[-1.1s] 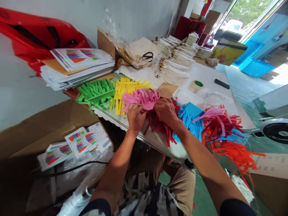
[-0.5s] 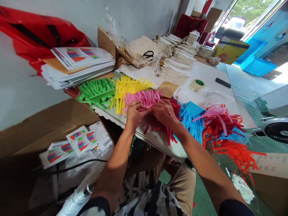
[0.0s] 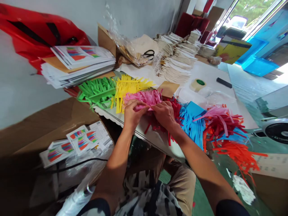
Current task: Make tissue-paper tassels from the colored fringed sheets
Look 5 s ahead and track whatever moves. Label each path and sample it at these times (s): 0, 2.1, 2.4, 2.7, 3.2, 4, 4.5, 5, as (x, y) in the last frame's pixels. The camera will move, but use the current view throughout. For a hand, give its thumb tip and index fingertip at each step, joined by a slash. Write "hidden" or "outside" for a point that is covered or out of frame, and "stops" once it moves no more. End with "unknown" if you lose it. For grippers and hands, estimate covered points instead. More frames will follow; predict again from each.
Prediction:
pink fringed tissue sheet: (143, 102) (220, 72) (245, 136) (207, 162) (222, 206) (195, 158) (193, 157) (194, 155)
left hand: (149, 106)/(147, 106) (141, 97)/(142, 96) (149, 102)/(151, 99) (187, 145)/(183, 137) (225, 193)/(220, 194) (199, 147)/(197, 132) (193, 170)/(198, 165) (187, 150)/(183, 152)
right hand: (152, 109)/(152, 111) (273, 55)/(252, 63) (287, 134)/outside (223, 157)/(220, 158) (256, 215)/(230, 172) (203, 153)/(206, 155) (197, 177)/(197, 160) (205, 161)/(203, 167)

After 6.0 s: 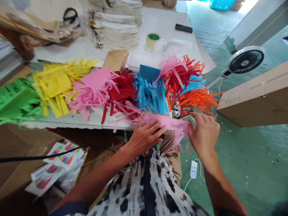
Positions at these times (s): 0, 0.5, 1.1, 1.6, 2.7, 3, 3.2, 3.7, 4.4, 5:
pink fringed tissue sheet: (165, 122) (156, 122) (162, 126) (161, 124) (160, 122) (159, 122) (160, 122) (155, 121) (160, 128) (157, 128)
left hand: (162, 138)/(167, 129) (144, 130)/(149, 128) (156, 132)/(158, 128) (152, 121)/(150, 122) (149, 118)/(145, 120) (149, 117)/(145, 119) (150, 118)/(145, 119) (145, 119)/(150, 111) (154, 135)/(159, 129) (152, 131)/(150, 131)
right hand: (189, 121)/(188, 114) (167, 135)/(163, 126) (173, 133)/(171, 132) (173, 125)/(175, 128) (171, 124)/(174, 128) (171, 123)/(174, 129) (170, 127)/(168, 118) (165, 136)/(163, 122) (168, 135)/(164, 128) (165, 136)/(163, 128)

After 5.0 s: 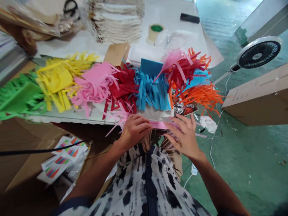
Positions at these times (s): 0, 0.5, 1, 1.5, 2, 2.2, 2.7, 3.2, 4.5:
pink fringed tissue sheet: (158, 125) (157, 127) (157, 126) (157, 126) (162, 126) (160, 125) (160, 125) (157, 124) (157, 148)
left hand: (152, 127)/(151, 127) (150, 128)/(153, 130) (147, 124)/(146, 125) (150, 124)/(155, 122) (150, 129)/(156, 128) (157, 127)/(158, 126) (155, 125)/(154, 124) (150, 122)/(148, 121) (172, 136)/(167, 136)
right hand: (165, 133)/(164, 125) (166, 130)/(163, 129) (168, 125)/(171, 127) (166, 129)/(160, 126) (171, 134)/(166, 128) (167, 131)/(164, 127) (165, 125)/(165, 126) (166, 124)/(168, 125) (174, 128)/(171, 126)

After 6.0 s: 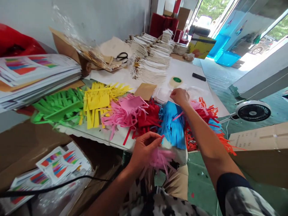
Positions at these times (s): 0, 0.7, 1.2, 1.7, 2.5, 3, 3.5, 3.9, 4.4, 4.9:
pink fringed tissue sheet: (158, 155) (170, 161) (173, 165) (178, 168) (194, 108) stops
yellow fringed tissue sheet: hidden hidden hidden hidden hidden (99, 100) (99, 98) (98, 97) (93, 102) (86, 100)
left hand: (164, 138)/(162, 140) (185, 160)/(184, 162) (190, 171)/(186, 160) (193, 172)/(189, 167) (165, 137)/(165, 136) (104, 112)/(105, 107) (105, 105)/(105, 106) (104, 104)/(105, 104) (74, 110)/(78, 106) (69, 109)/(76, 106)
right hand: (172, 96)/(171, 95) (187, 159)/(186, 158) (196, 167)/(195, 169) (195, 167)/(193, 168) (189, 125)/(186, 121) unknown

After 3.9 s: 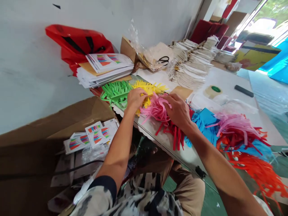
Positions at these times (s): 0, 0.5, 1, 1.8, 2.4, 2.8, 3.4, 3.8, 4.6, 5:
yellow fringed tissue sheet: (146, 90) (142, 93) (141, 90) (183, 116) (246, 154) (217, 156) (214, 157) (216, 159) (257, 189) outside
stack of yellow fringed sheets: (146, 92) (146, 92) (146, 92) (150, 97) (149, 93) (149, 91) (152, 93) (151, 93) (148, 93) (148, 93)
left hand: (148, 96)/(148, 97) (128, 96)/(131, 93) (127, 94)/(130, 93) (145, 107)/(149, 104) (145, 95)/(147, 94) (151, 94)/(151, 95) (151, 88)/(149, 87) (153, 84)/(152, 84) (259, 205)/(235, 184) outside
right hand: (164, 103)/(160, 99) (152, 97)/(151, 96) (150, 86)/(149, 87) unknown

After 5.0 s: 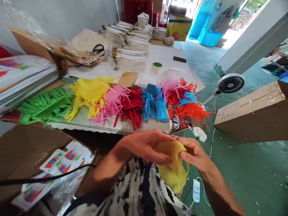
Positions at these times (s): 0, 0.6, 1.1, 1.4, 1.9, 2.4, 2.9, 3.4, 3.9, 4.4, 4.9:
yellow fringed tissue sheet: (172, 162) (165, 130) (161, 129) (161, 128) (163, 128) (168, 131) (164, 128) (165, 128) (165, 127) (163, 128) (162, 129)
left hand: (176, 169)/(175, 163) (164, 137)/(164, 119) (157, 138)/(162, 134) (152, 128)/(152, 128) (153, 124)/(151, 126) (162, 136)/(168, 134) (158, 137)/(160, 135) (162, 134)/(164, 130) (162, 132)/(162, 130) (154, 127)/(152, 129) (153, 126)/(151, 128)
right hand: (181, 155)/(178, 157) (168, 124)/(171, 125) (171, 142)/(166, 134) (173, 131)/(172, 132) (173, 128)/(174, 130) (189, 130)/(190, 123) (169, 139)/(166, 133) (170, 135)/(166, 131) (169, 133)/(166, 131) (172, 129)/(173, 132) (169, 126)/(175, 132)

